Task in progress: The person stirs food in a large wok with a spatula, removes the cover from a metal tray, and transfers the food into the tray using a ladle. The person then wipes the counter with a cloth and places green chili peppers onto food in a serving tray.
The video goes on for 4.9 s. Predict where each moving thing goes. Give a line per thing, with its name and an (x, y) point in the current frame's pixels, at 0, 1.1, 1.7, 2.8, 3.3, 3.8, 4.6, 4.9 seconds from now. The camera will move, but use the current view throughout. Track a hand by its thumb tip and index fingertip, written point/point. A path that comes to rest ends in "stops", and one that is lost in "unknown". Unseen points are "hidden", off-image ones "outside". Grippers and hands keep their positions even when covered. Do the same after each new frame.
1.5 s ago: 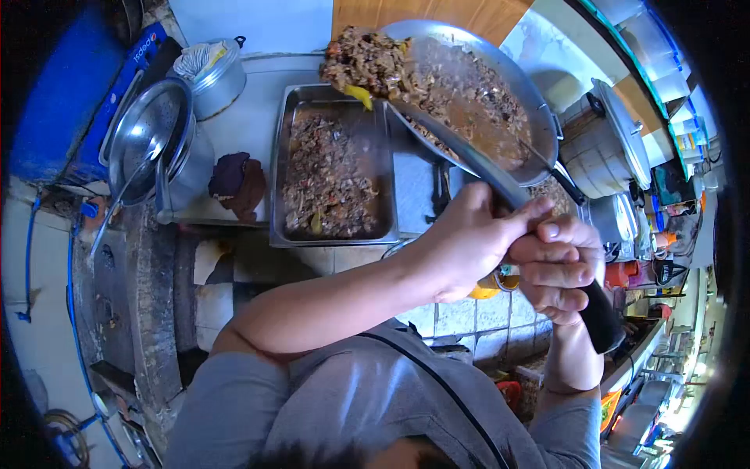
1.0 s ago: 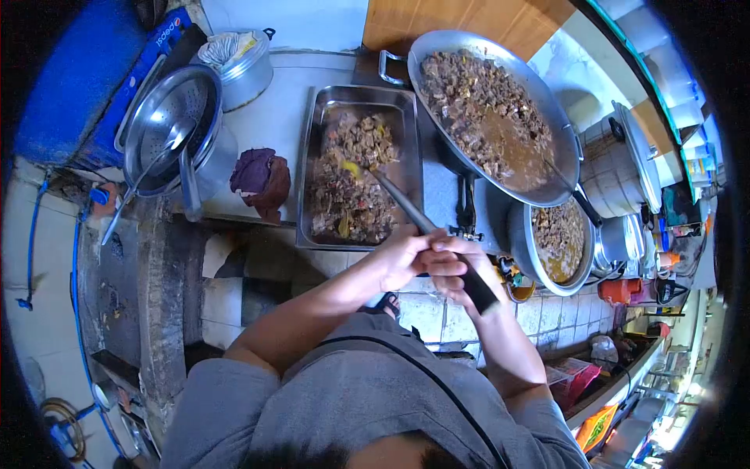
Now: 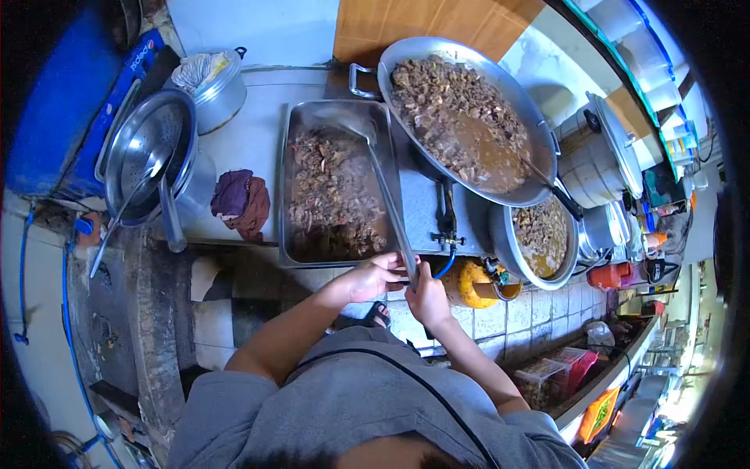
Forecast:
long metal ladle with black handle: (386, 197) (566, 156) (533, 155) (521, 163) (545, 178) (544, 169) (435, 216) (383, 236)
left hand: (401, 274)/(414, 260) (445, 236)/(445, 244) (431, 252)/(435, 262) (525, 167)/(534, 183) (559, 200)/(560, 204) (569, 197)/(569, 202) (478, 258)/(480, 254) (411, 269)/(418, 267)
right hand: (415, 286)/(421, 269) (566, 215)/(566, 208) (529, 180)/(530, 182) (540, 185)/(546, 186) (583, 217)/(590, 220) (592, 217)/(603, 226) (514, 291)/(485, 283) (432, 286)/(419, 284)

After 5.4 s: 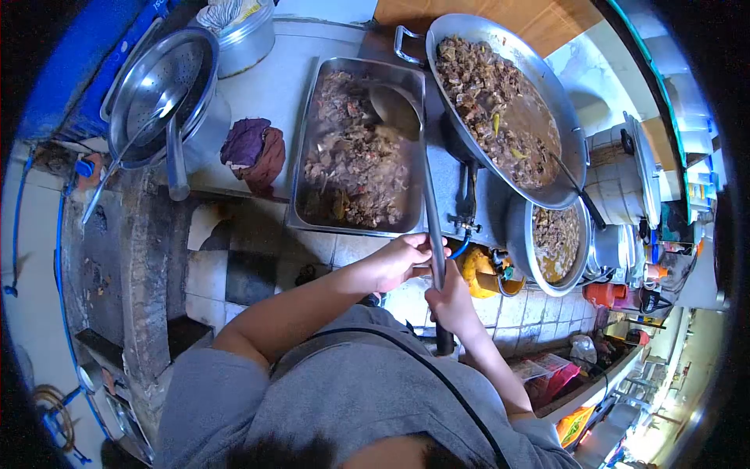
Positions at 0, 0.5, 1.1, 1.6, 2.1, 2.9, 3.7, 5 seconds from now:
long metal ladle with black handle: (430, 205) (476, 192) (594, 218) (557, 208) (537, 187) (562, 194) (593, 192) (402, 188)
left hand: (431, 252)/(443, 244) (461, 267)/(479, 253) (456, 261)/(471, 248) (421, 238)/(434, 227) (457, 225)/(468, 224) (569, 201)/(570, 216) (603, 217)/(603, 219) (411, 212)/(421, 212)
right hand: (429, 292)/(433, 272) (482, 306)/(487, 301) (591, 284)/(595, 279) (555, 262)/(561, 263) (533, 217)/(543, 223) (576, 221)/(576, 220) (623, 239)/(628, 244) (408, 239)/(408, 237)

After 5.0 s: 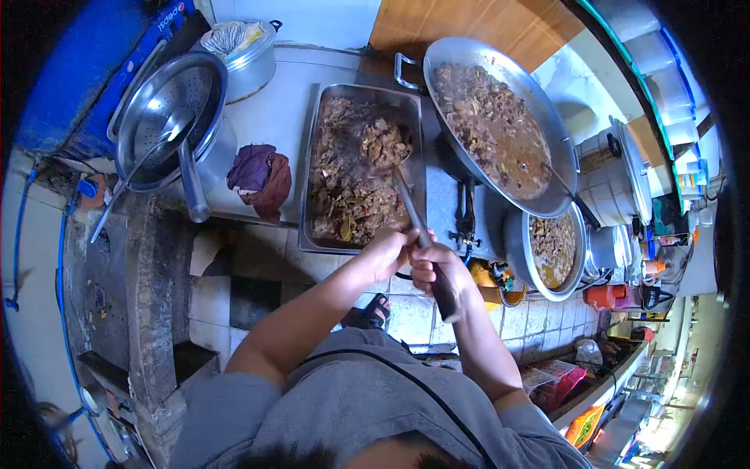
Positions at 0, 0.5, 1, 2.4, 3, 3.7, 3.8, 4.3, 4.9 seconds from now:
long metal ladle with black handle: (410, 208) (411, 175) (429, 188) (528, 158) (543, 177) (577, 204) (579, 205) (580, 203) (519, 214)
left hand: (419, 229)/(429, 229) (378, 221)/(381, 219) (381, 248)/(383, 244) (339, 248)/(345, 252) (533, 191)/(536, 198) (591, 230)/(592, 236) (593, 229)/(594, 237) (596, 224)/(596, 230) (564, 265)/(562, 273)
right hand: (420, 253)/(419, 252) (407, 223)/(411, 216) (443, 282)/(446, 266) (530, 178)/(536, 182) (565, 201)/(572, 207) (610, 247)/(619, 257) (612, 248)/(621, 257) (616, 244)/(626, 255) (589, 303)/(575, 293)

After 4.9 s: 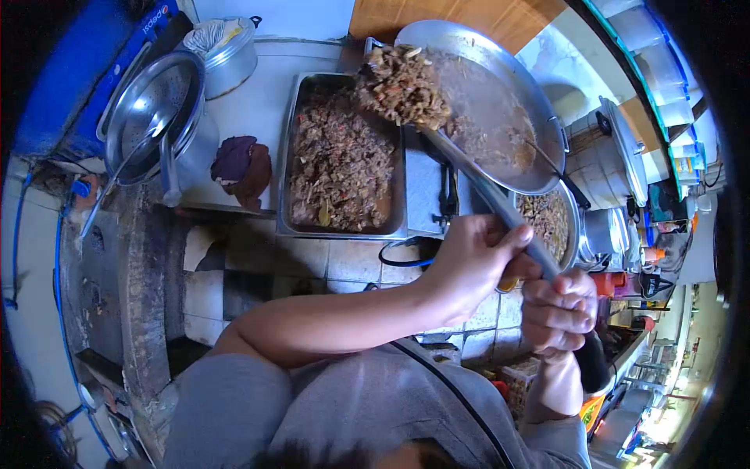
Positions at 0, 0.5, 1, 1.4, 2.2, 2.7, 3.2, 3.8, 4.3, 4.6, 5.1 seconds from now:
long metal ladle with black handle: (475, 176) (404, 230) (413, 224) (414, 217) (555, 135) (498, 126) (473, 117) (513, 123) (544, 159) (551, 161) (478, 177)
left hand: (532, 232)/(532, 242) (424, 268)/(434, 271) (415, 270)/(427, 262) (414, 280)/(431, 265) (320, 259)/(327, 251) (294, 274)/(301, 265) (290, 269)/(297, 262) (294, 258)/(302, 250) (302, 238)/(309, 233) (285, 233)/(291, 230) (249, 245)/(255, 241)
right hand: (566, 276)/(547, 263) (440, 299)/(430, 293) (419, 304)/(422, 279) (431, 305)/(434, 295) (543, 161)/(544, 162) (488, 135)/(491, 136) (488, 121)/(495, 121) (549, 135)/(554, 138) (591, 189)/(590, 189) (612, 217)/(603, 210) (567, 255)/(545, 246)

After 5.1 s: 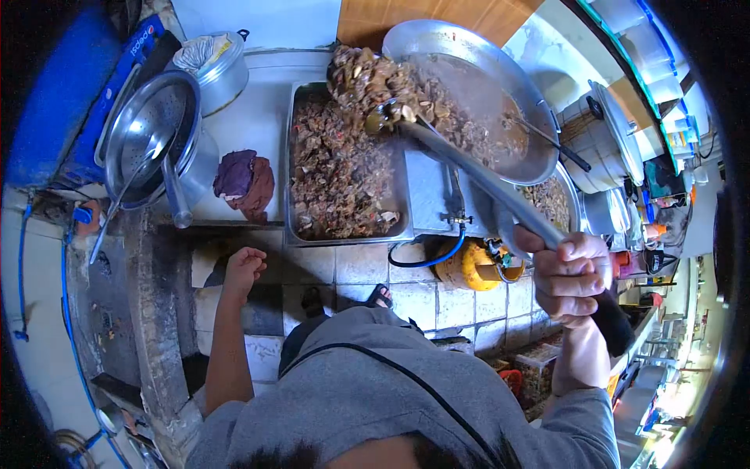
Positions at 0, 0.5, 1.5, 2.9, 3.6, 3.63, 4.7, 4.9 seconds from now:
long metal ladle with black handle: (480, 176) (399, 197) (414, 205) (521, 176) (514, 166) stops
metal spatula with black handle: (540, 134) (540, 134) (540, 134) (540, 134) (543, 136) (547, 137) (465, 225) (420, 224)
left hand: (261, 258)/(267, 254) (244, 281)/(248, 276) (271, 266)/(276, 261) (275, 272)/(276, 267) (281, 299)/(279, 294) (281, 297)/(279, 291) (256, 188)/(258, 181) (262, 188)/(264, 183)
right hand: (569, 244)/(549, 238) (418, 249)/(418, 243) (438, 287)/(441, 273) (532, 199)/(525, 213) (573, 161)/(579, 161) (576, 160)/(582, 160) (526, 315)/(520, 294) (452, 296)/(452, 275)

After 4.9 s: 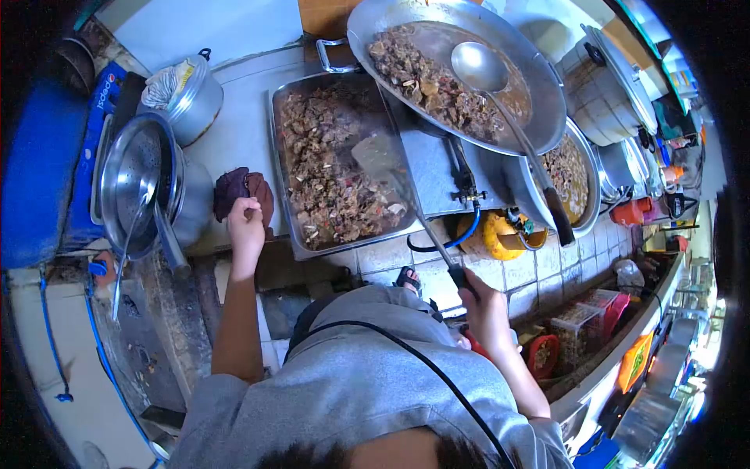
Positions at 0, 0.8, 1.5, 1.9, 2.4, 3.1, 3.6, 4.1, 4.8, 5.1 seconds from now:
metal spatula with black handle: (424, 223) (406, 200) (405, 211) (398, 221) (193, 221) (129, 290) (424, 216) (452, 237) (455, 251) (452, 243)
left hand: (256, 212)/(256, 207) (255, 224)/(256, 220) (293, 204)/(293, 199) (301, 172)/(295, 165) (169, 354)/(150, 361) (160, 432)/(155, 450) (213, 258)/(192, 260) (280, 217)/(264, 207) (274, 221)/(259, 209) (277, 212)/(263, 199)
right hand: (469, 296)/(467, 273) (442, 260)/(446, 237) (450, 270)/(448, 254) (460, 282)/(454, 264) (305, 269)/(280, 237) (148, 310)/(140, 299) (472, 295)/(468, 265) (503, 306)/(499, 279) (504, 311)/(498, 282) (504, 304)/(500, 276)

